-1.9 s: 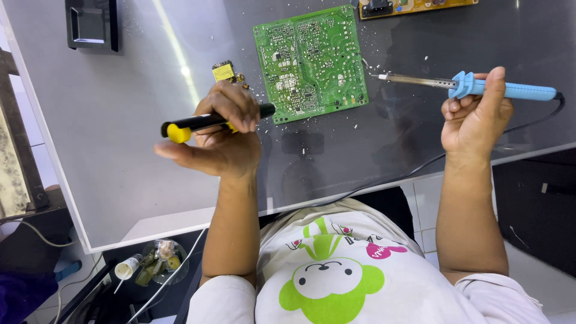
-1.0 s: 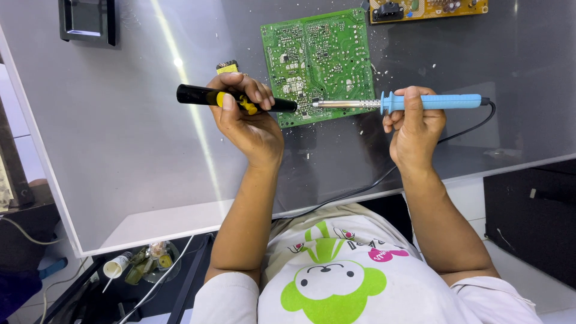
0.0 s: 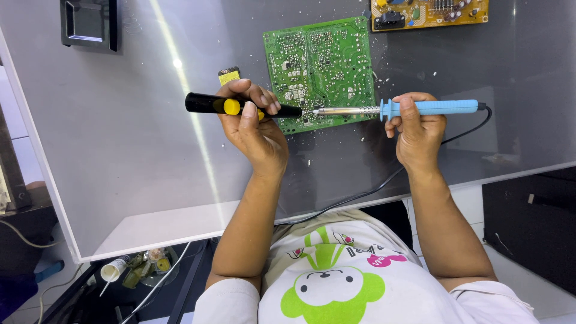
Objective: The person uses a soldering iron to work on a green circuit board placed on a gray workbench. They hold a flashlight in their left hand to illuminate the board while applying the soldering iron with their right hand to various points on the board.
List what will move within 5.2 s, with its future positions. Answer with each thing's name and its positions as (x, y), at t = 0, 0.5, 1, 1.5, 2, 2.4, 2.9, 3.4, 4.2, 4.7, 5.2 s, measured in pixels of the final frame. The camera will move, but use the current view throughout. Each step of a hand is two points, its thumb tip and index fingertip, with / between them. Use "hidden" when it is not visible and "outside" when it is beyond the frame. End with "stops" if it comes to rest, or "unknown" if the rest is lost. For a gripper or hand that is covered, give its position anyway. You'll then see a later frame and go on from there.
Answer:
blue soldering iron: (398, 109) (397, 110) (414, 115) (400, 125) (399, 125) (400, 119) (399, 116) (430, 106) (443, 100) (427, 103) (433, 96)
black and yellow desoldering pump: (245, 107) (251, 105) (284, 110) (236, 126) (229, 118) (245, 104) (260, 101) (295, 105) (227, 112) (236, 98) (252, 99)
left hand: (251, 103)/(244, 85) (261, 100)/(252, 82) (305, 101)/(292, 78) (187, 128)/(249, 137) (201, 111)/(217, 95) (236, 101)/(237, 81) (266, 98)/(259, 78) (314, 98)/(301, 74) (213, 101)/(219, 87) (254, 88)/(222, 72) (268, 89)/(235, 64)
right hand: (404, 98)/(395, 102) (402, 100)/(395, 101) (433, 106)/(417, 106) (409, 116)/(401, 115) (408, 116)/(400, 115) (405, 110)/(400, 110) (401, 105)/(398, 105) (456, 98)/(433, 99) (467, 85)/(445, 97) (449, 89)/(428, 94) (457, 84)/(435, 86)

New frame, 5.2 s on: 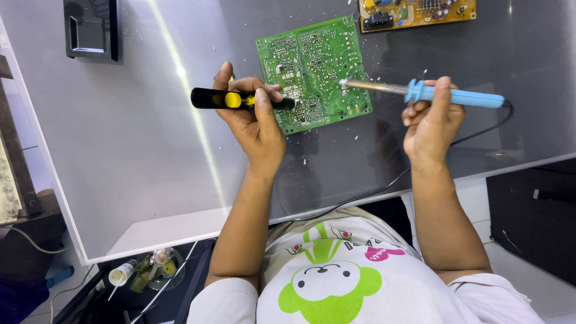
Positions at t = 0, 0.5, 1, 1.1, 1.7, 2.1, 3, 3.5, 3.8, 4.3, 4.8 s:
blue soldering iron: (424, 93) (417, 96) (419, 99) (410, 99) (430, 89) (425, 89) (405, 80) (394, 73) (400, 67) (377, 67) (377, 67)
left hand: (259, 90)/(226, 68) (269, 92)/(235, 66) (274, 91)/(241, 66) (274, 91)/(243, 66) (274, 89)/(243, 63) (274, 88)/(242, 62) (264, 85)/(228, 62) stops
right hand: (446, 80)/(425, 83) (437, 83)/(419, 88) (440, 88)/(421, 90) (429, 85)/(410, 89) (452, 79)/(433, 80) (447, 79)/(429, 79) (422, 69)/(408, 70) (410, 62)/(397, 64) (417, 57)/(403, 57) (389, 54)/(378, 61) (391, 54)/(380, 61)

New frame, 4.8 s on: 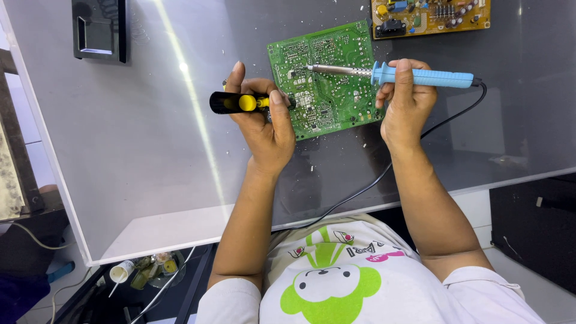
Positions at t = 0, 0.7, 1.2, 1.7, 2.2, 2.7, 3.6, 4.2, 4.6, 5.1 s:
blue soldering iron: (390, 75) (390, 77) (388, 80) (385, 86) (413, 81) (388, 80) (387, 79) (386, 83) (383, 88) (376, 101)
black and yellow desoldering pump: (252, 103) (250, 100) (233, 55) (250, 44) (238, 53) (204, 82) (200, 73) (208, 58) (235, 37) (249, 34)
left hand: (273, 95)/(241, 70) (270, 92)/(237, 66) (253, 43)/(205, 20) (267, 36)/(226, 8) (256, 44)/(241, 30) (186, 68)/(191, 40) (182, 62)/(180, 37) (206, 45)/(190, 26) (246, 28)/(222, 3) (262, 26)/(239, 0)
right hand: (404, 62)/(392, 69) (399, 65)/(393, 70) (392, 71)/(390, 74) (388, 82)/(388, 80) (430, 71)/(417, 74) (396, 71)/(390, 74) (396, 68)/(390, 72) (393, 75)/(388, 77) (386, 82)/(384, 83) (376, 98)/(375, 95)

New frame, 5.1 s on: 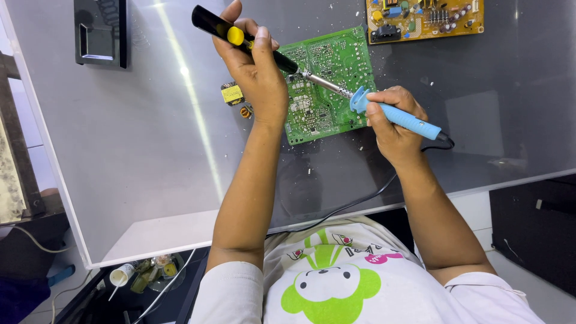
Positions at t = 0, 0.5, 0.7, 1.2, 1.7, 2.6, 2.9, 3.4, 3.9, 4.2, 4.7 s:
blue soldering iron: (372, 105) (425, 92) (426, 88) (413, 83) (393, 75) (375, 111) (377, 116) (363, 119) (368, 120) stops
black and yellow desoldering pump: (247, 41) (267, 42) (233, 63) (207, 76) (216, 93) (236, 127) (228, 120) (220, 104) (191, 105) (221, 111) (229, 117)
small yellow transformer: (232, 93) (232, 93) hidden hidden hidden hidden (204, 82) (227, 88) (229, 92) stops
left hand: (259, 34)/(237, 9) (286, 42)/(263, 8) (226, 55)/(246, 59) (194, 66)/(175, 30) (204, 69)/(202, 57) (246, 103)/(233, 88) (246, 104)/(228, 85) (240, 95)/(225, 80) (208, 102)/(165, 66) (236, 103)/(199, 78) (250, 109)/(208, 83)
right hand: (371, 102)/(371, 100) (444, 87)/(430, 88) (450, 82)/(430, 82) (435, 77)/(418, 77) (410, 68)/(398, 69) (388, 103)/(377, 100) (390, 107)/(379, 103) (371, 113)/(365, 112) (377, 111)/(369, 113) stops

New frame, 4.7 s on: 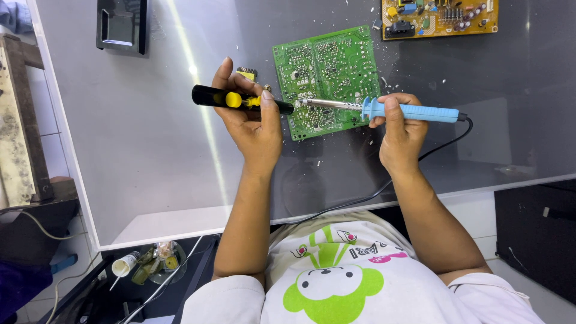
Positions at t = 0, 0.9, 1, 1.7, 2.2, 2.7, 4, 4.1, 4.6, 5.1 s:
blue soldering iron: (381, 109) (374, 116) (374, 118) (397, 110) (384, 118) (380, 116) (370, 107) (370, 106) (378, 105) (416, 107)
black and yellow desoldering pump: (244, 101) (232, 104) (234, 103) (260, 98) (232, 121) (213, 116) (241, 91) (242, 89) (250, 86) (246, 92)
left hand: (265, 94)/(227, 65) (248, 88)/(189, 78) (250, 87)/(195, 76) (279, 87)/(243, 61) (182, 133)/(253, 137) (192, 109)/(196, 86) (254, 79)/(233, 62) (256, 77)/(235, 60) (266, 74)/(244, 55) (261, 90)/(253, 59)
right hand: (391, 100)/(382, 103) (371, 110)/(370, 109) (372, 112)/(371, 112) (409, 102)/(399, 100) (391, 111)/(386, 110) (387, 110)/(381, 110) (363, 100)/(366, 100) (362, 100)/(365, 100) (375, 101)/(373, 98) (431, 95)/(419, 101)

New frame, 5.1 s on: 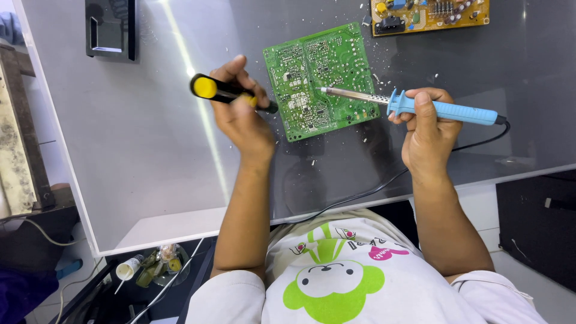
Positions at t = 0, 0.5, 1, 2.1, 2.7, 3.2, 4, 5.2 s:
blue soldering iron: (409, 104) (392, 106) (386, 107) (387, 103) (387, 107) (384, 115) (393, 128) (387, 119)
black and yellow desoldering pump: (235, 95) (208, 108) (216, 109) (238, 102) (237, 94) (248, 89) (229, 116) (231, 101)
left hand: (250, 93)/(240, 62) (182, 101)/(184, 71) (192, 107)/(199, 85) (257, 92)/(235, 78) (247, 84)/(215, 62) (259, 81)/(230, 57) (168, 140)/(249, 128) (208, 94)/(233, 86)
right hand: (423, 92)/(411, 98) (402, 95)/(392, 97) (392, 96)/(385, 97) (387, 91)/(383, 95) (386, 100)/(386, 100) (381, 113)/(382, 112) (400, 121)/(393, 120) (394, 110)/(387, 111)

